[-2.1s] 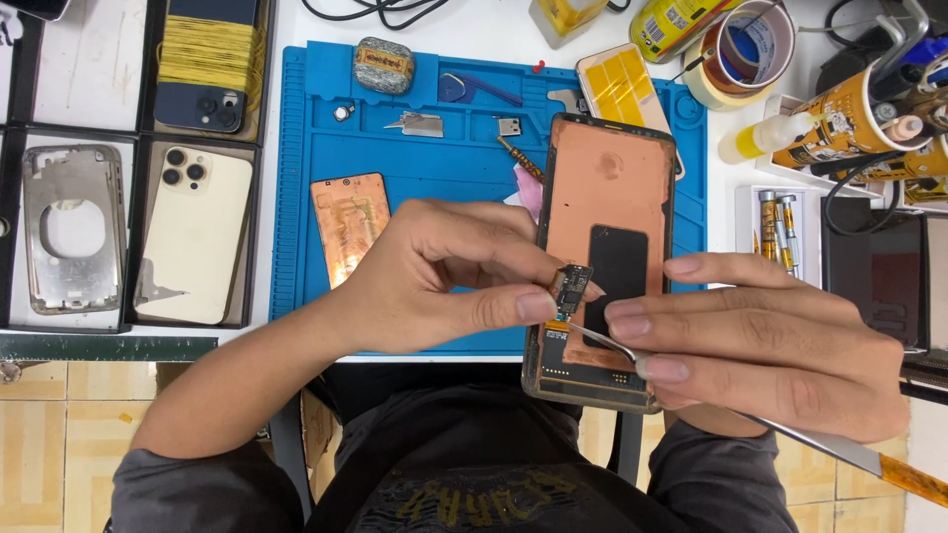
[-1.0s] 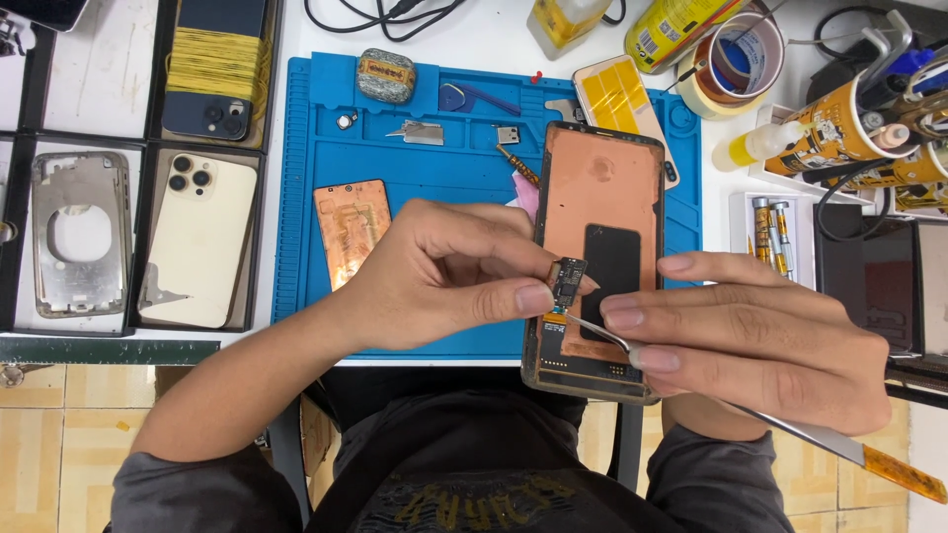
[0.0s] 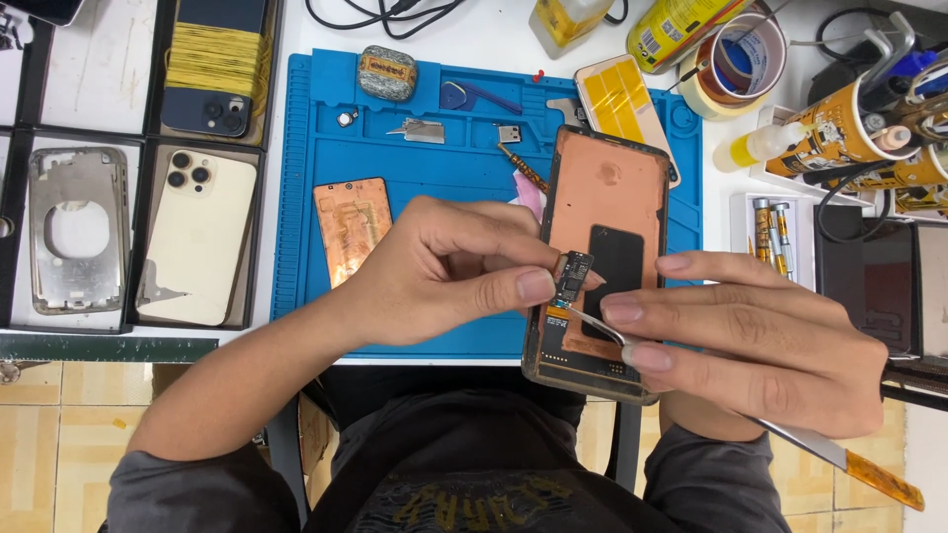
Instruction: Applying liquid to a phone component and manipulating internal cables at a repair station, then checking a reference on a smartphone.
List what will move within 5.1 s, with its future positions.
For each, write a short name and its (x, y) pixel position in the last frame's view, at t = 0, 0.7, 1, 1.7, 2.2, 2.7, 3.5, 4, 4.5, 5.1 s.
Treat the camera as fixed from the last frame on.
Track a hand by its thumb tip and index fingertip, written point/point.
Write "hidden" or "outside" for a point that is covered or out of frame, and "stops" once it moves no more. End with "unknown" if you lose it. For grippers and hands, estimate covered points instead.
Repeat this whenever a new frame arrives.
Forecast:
copper-backed phone display assembly: (601, 261) (577, 192) (521, 183) (501, 171) (510, 169) (506, 171) (503, 168) (509, 168) (500, 160) (515, 158)
metal tweezers with orange taped end: (748, 415) (706, 432) (713, 415) (675, 356) (679, 357) (668, 362) (668, 356) (660, 347) (660, 350) (668, 351)
left hand: (541, 289)/(574, 267) (581, 321)/(596, 288) (566, 286)/(569, 246) (557, 269)/(551, 225) (557, 272)/(556, 223) (551, 273)/(552, 228) (546, 267)/(545, 223) (550, 270)/(547, 221) (548, 265)/(544, 218) (540, 262)/(546, 217)
right hand: (664, 388)/(643, 353) (652, 398)/(632, 382) (657, 396)/(631, 366) (623, 345)/(605, 312) (627, 342)/(613, 307) (620, 343)/(604, 317) (606, 336)/(592, 305) (604, 339)/(598, 306) (607, 336)/(608, 305) (612, 331)/(610, 295)

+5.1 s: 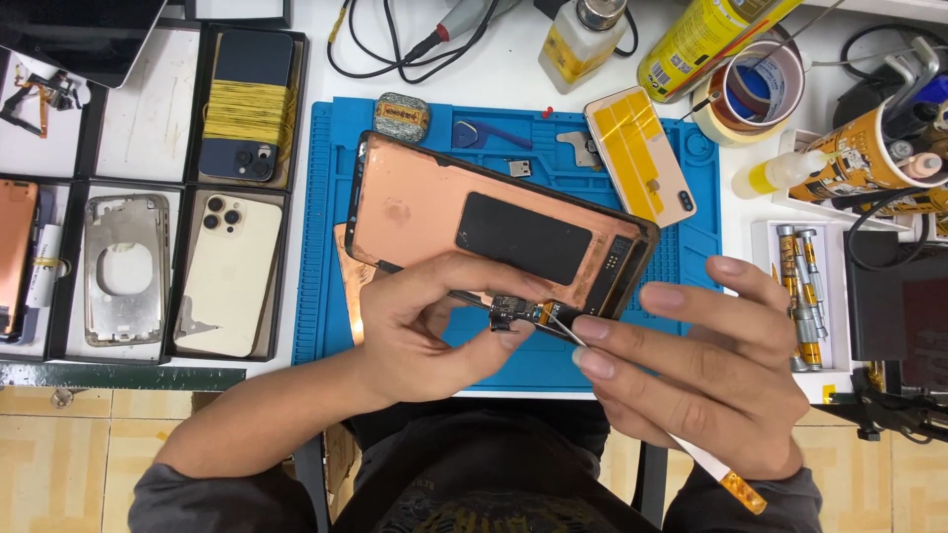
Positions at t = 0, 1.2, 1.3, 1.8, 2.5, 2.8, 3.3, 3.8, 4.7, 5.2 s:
copper-backed phone display assembly: (501, 228) (503, 224) (504, 226) (521, 224) (524, 229) (523, 229) (552, 276) (539, 321) (516, 335) (509, 319)
metal tweezers with orange taped end: (655, 416) (645, 410) (641, 411) (626, 406) (638, 418) (634, 420) outside (659, 327) (609, 336) (609, 336)
left hand: (527, 325)/(530, 285) (526, 315)/(533, 276) (525, 312)/(534, 275) (533, 299)/(542, 267) (537, 303)/(547, 271) (534, 308)/(537, 277) (561, 318)/(576, 302) (553, 343)/(572, 324) (520, 358)/(538, 302) (500, 359)/(519, 282)
right hand: (601, 391)/(596, 358) (570, 382)/(577, 344) (563, 387)/(572, 341) (558, 386)/(558, 339) (567, 389)/(571, 340) (569, 390)/(570, 344) (880, 292)/(794, 344) (655, 330)/(687, 368) unknown

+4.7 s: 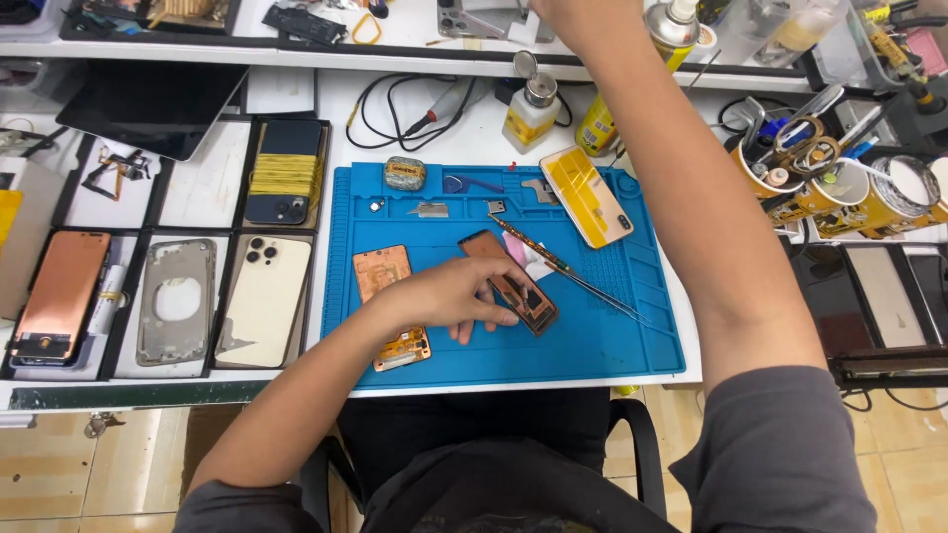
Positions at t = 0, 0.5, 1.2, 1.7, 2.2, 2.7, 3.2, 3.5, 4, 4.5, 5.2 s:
black smartphone with lit screen: hidden hidden (460, 128) (461, 167) (462, 186) (472, 184) (470, 185) (471, 184) (476, 187) (489, 195) (501, 204)
left hand: (512, 316)/(521, 284) (497, 324)/(506, 275) (376, 174)/(410, 138) (383, 180)/(440, 139) (372, 166)/(447, 131) (424, 177)/(438, 132) (423, 177)/(437, 134) (422, 177)/(436, 134) (427, 177)/(440, 136) (445, 183)/(454, 139) (458, 190)/(470, 150)

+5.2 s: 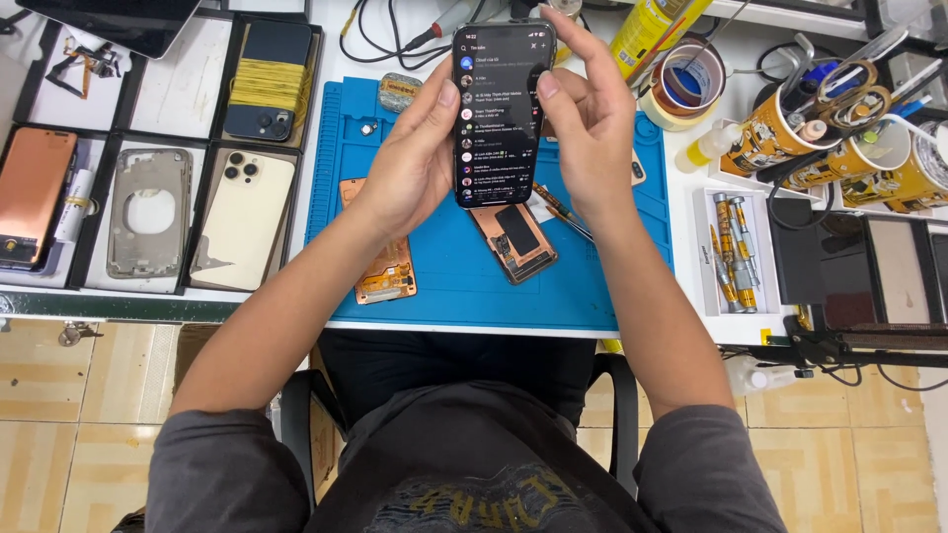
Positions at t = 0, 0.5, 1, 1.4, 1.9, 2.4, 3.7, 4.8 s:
left hand: (451, 91)/(469, 49) (454, 94)/(472, 51) (459, 98)/(479, 59) (451, 92)/(471, 48) (451, 93)/(469, 47) (452, 91)/(473, 48) (441, 112)/(465, 75) (445, 114)/(472, 73)
right hand: (547, 77)/(550, 17) (561, 71)/(554, 22) (551, 77)/(557, 34) (566, 72)/(562, 21) (564, 77)/(562, 26) (564, 78)/(562, 29) (511, 143)/(575, 27) (541, 124)/(582, 22)

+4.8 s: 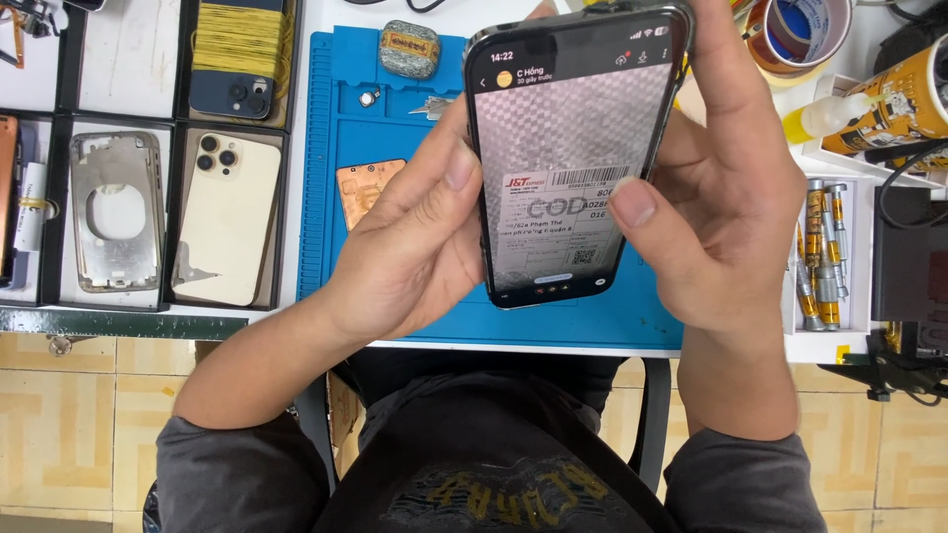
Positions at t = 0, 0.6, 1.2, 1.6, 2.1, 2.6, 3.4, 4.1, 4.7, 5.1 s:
left hand: (469, 161)/(511, 69) (468, 163)/(513, 75) (468, 167)/(504, 69) (454, 153)/(495, 65) stops
right hand: (623, 185)/outside (616, 182)/outside (629, 196)/(765, 0) (538, 230)/(537, 190) (535, 231)/(533, 171) (606, 200)/outside (548, 246)/(632, 73) (550, 247)/(628, 78) (546, 243)/(584, 106) (547, 246)/(584, 106)

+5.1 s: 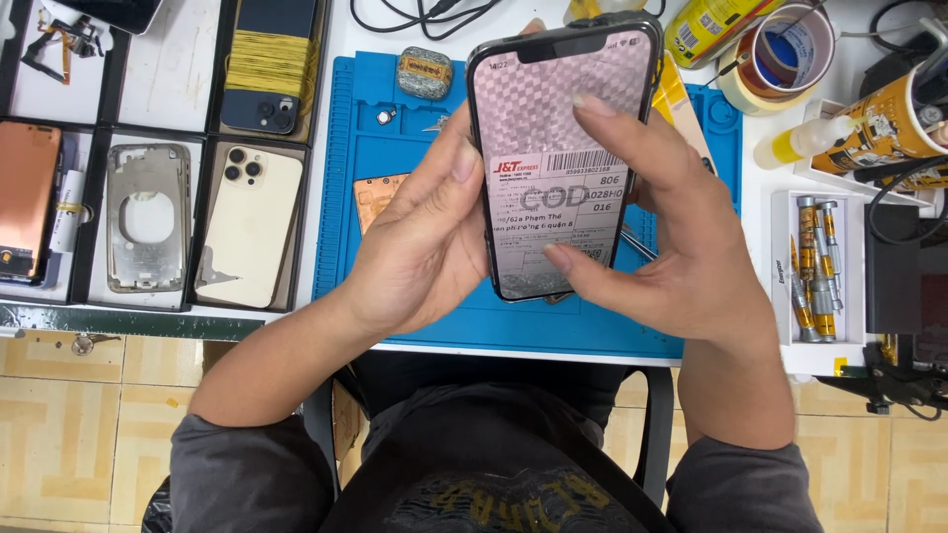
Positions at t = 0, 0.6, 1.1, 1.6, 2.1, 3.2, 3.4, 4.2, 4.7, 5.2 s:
right hand: (552, 243)/(585, 117) (551, 238)/(582, 125) (548, 239)/(573, 135) (546, 239)/(568, 141) (545, 239)/(570, 129) (545, 240)/(558, 149) (546, 235)/(549, 159) (628, 206)/(665, 58) (661, 183)/(746, 11) (658, 170)/(686, 4)

